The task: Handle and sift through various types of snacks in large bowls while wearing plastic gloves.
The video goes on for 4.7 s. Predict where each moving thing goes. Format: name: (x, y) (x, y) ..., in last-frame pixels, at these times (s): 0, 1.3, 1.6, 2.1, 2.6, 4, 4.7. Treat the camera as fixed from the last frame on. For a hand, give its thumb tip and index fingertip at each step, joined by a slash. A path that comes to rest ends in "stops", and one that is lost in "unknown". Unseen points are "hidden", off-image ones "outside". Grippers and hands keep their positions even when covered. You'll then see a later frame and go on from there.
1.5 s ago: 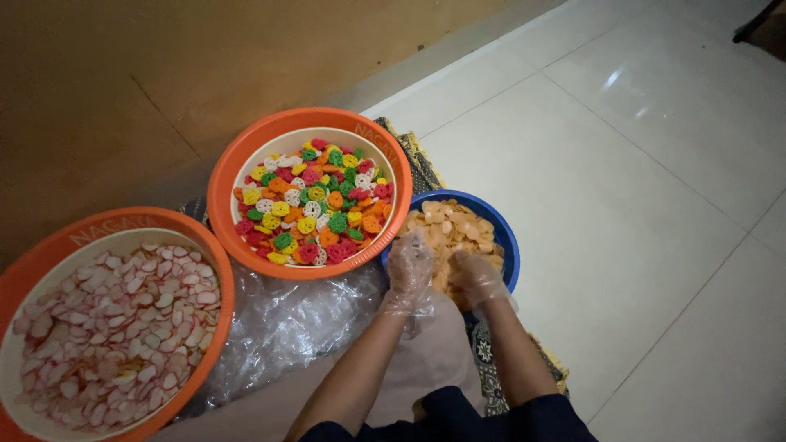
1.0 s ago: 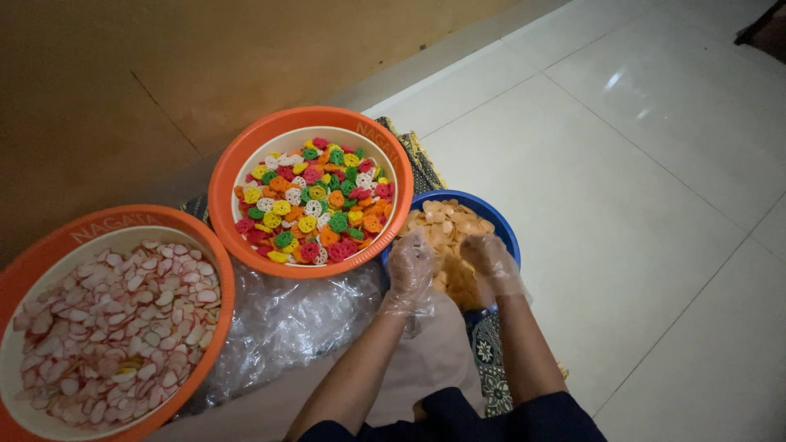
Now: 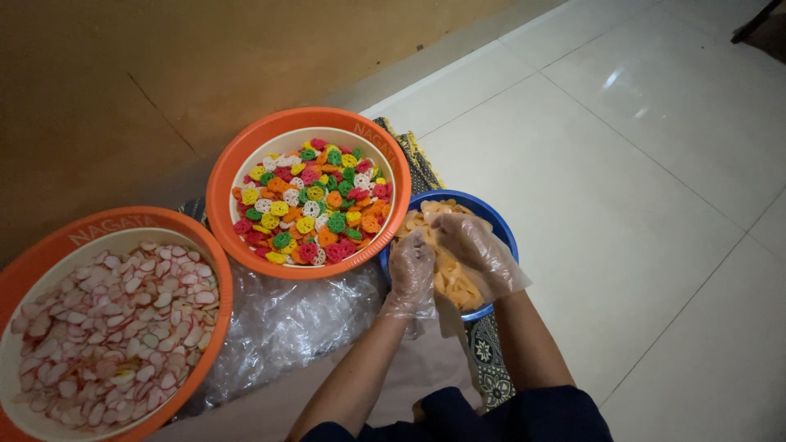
small clear plastic bag of tan crackers: (441, 265) (438, 266) (439, 267) (438, 266) (435, 268) (432, 267) (212, 402)
left hand: (423, 246)/(422, 236) (412, 239)/(418, 239) (414, 240)/(416, 237) (421, 246)/(417, 239) (413, 243)/(418, 241) (417, 247)/(415, 253) (187, 405)/(189, 411)
right hand: (457, 238)/(449, 233) (453, 243)/(463, 249) (445, 230)/(449, 226) (437, 248)/(428, 242) (446, 244)/(431, 244) (426, 267)/(429, 252) (213, 405)/(233, 395)

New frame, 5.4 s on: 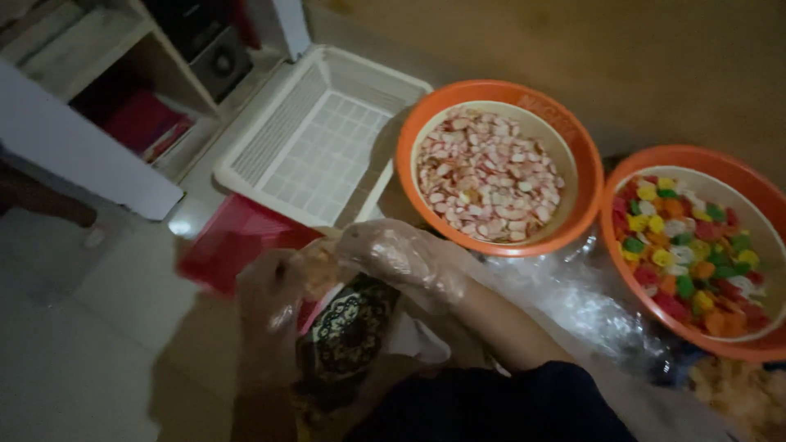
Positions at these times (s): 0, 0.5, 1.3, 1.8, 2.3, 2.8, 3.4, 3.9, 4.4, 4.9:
small clear plastic bag: hidden hidden hidden hidden hidden hidden (685, 344) (743, 366) outside (785, 398)
left hand: (299, 256)/(299, 258) (267, 310)/(268, 312) (304, 303)/(297, 321) (423, 267)/(422, 255) (582, 310)/(586, 297) (646, 326)/(644, 317) (631, 307)/(642, 294) (722, 337)/(715, 317) outside outside
right hand: (351, 241)/(352, 243) (320, 305)/(311, 289) (315, 302)/(310, 294) (433, 294)/(429, 279) (683, 345)/(705, 346) (647, 353)/(647, 351) (723, 354)/(739, 344) (783, 401)/outside outside (783, 410)/outside

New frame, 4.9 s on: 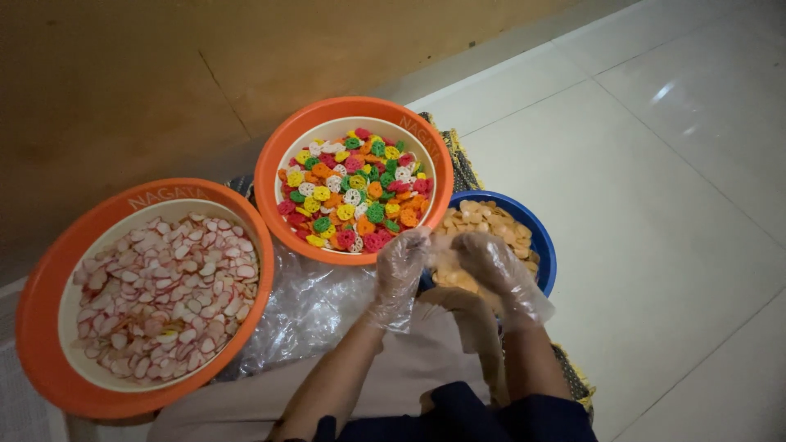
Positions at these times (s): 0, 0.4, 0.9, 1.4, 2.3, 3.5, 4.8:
small clear plastic bag: (443, 258) (444, 258) (452, 264) (444, 260) (453, 259) (465, 262) (460, 269)
left hand: (433, 241)/(429, 237) (446, 242)/(429, 228) (438, 251)/(433, 246) (434, 239)/(430, 236) (438, 228)/(439, 228) (450, 234)/(452, 230) (444, 240)/(447, 248)
right hand: (457, 257)/(456, 249) (447, 248)/(451, 245) (463, 244)/(468, 240) (456, 273)/(462, 246) (478, 252)/(489, 241) (464, 257)/(473, 240) (466, 282)/(473, 271)

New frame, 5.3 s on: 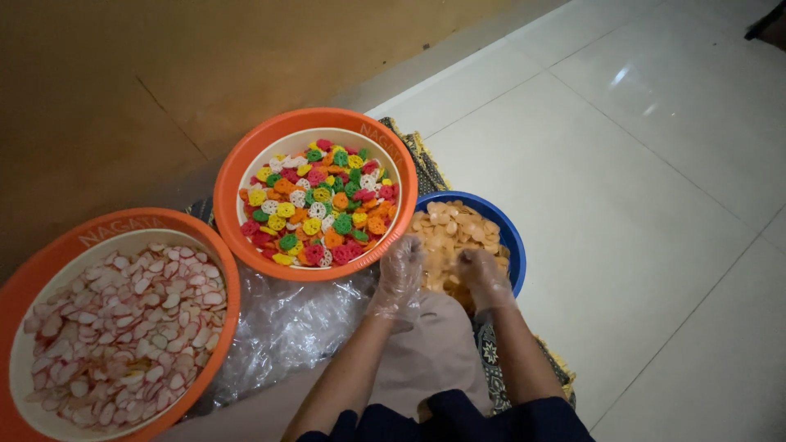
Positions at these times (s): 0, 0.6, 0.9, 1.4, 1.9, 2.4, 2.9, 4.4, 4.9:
left hand: (420, 251)/(420, 249) (421, 240)/(422, 235) (417, 236)/(419, 231) (414, 234)/(415, 229) (412, 238)/(415, 230) (422, 239)/(420, 229) (413, 232)/(414, 231) (405, 230)/(411, 233) (406, 232)/(406, 231)
right hand: (457, 260)/(461, 266) (448, 241)/(453, 237) (435, 231)/(441, 222) (439, 279)/(439, 273) (451, 268)/(451, 243) (437, 253)/(433, 226) (463, 250)/(459, 242) (445, 235)/(443, 217) (434, 282)/(441, 268)

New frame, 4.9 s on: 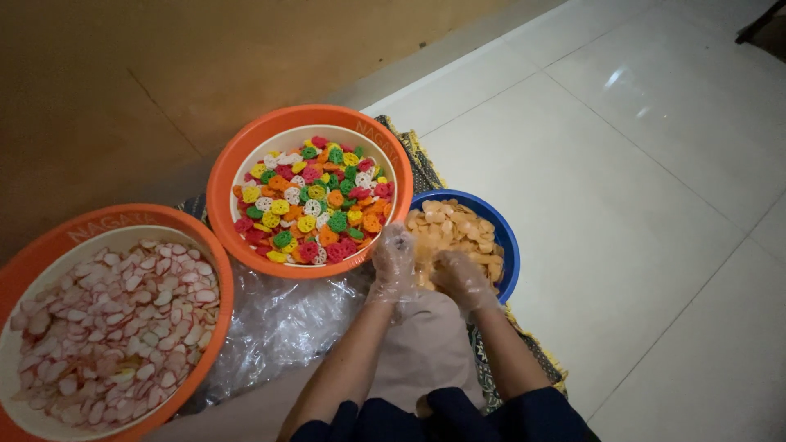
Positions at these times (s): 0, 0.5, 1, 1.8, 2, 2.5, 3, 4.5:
right hand: (429, 280)/(436, 266) (444, 274)/(445, 267) (445, 248)/(441, 232) (448, 292)/(447, 284) (450, 273)/(455, 283) (450, 244)/(452, 235) (432, 243)/(434, 228) (429, 248)/(425, 224)

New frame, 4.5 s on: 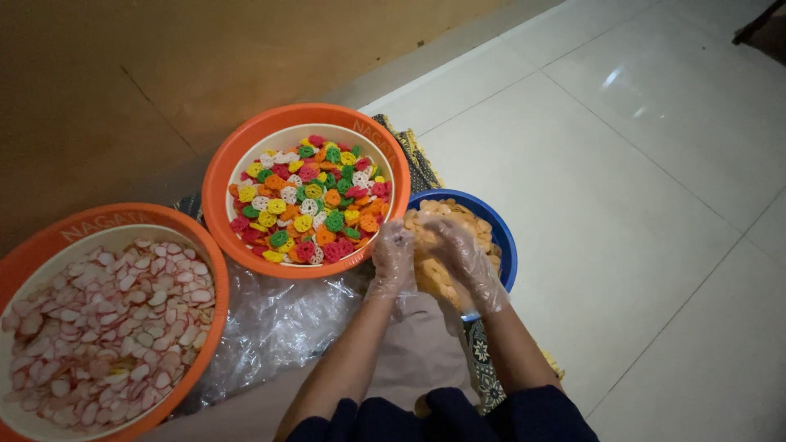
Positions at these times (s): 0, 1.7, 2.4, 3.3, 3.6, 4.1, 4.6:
left hand: (410, 232)/(405, 223) (411, 232)/(407, 227) (405, 227)/(405, 224) (400, 222)/(398, 224) (411, 230)/(403, 224) (419, 232)/(415, 227) (396, 219)/(396, 225)
right hand: (426, 247)/(422, 222) (435, 283)/(438, 274) (447, 267)/(460, 247) (432, 238)/(429, 223) (432, 235)/(427, 221) (427, 234)/(429, 230) (455, 242)/(454, 227)

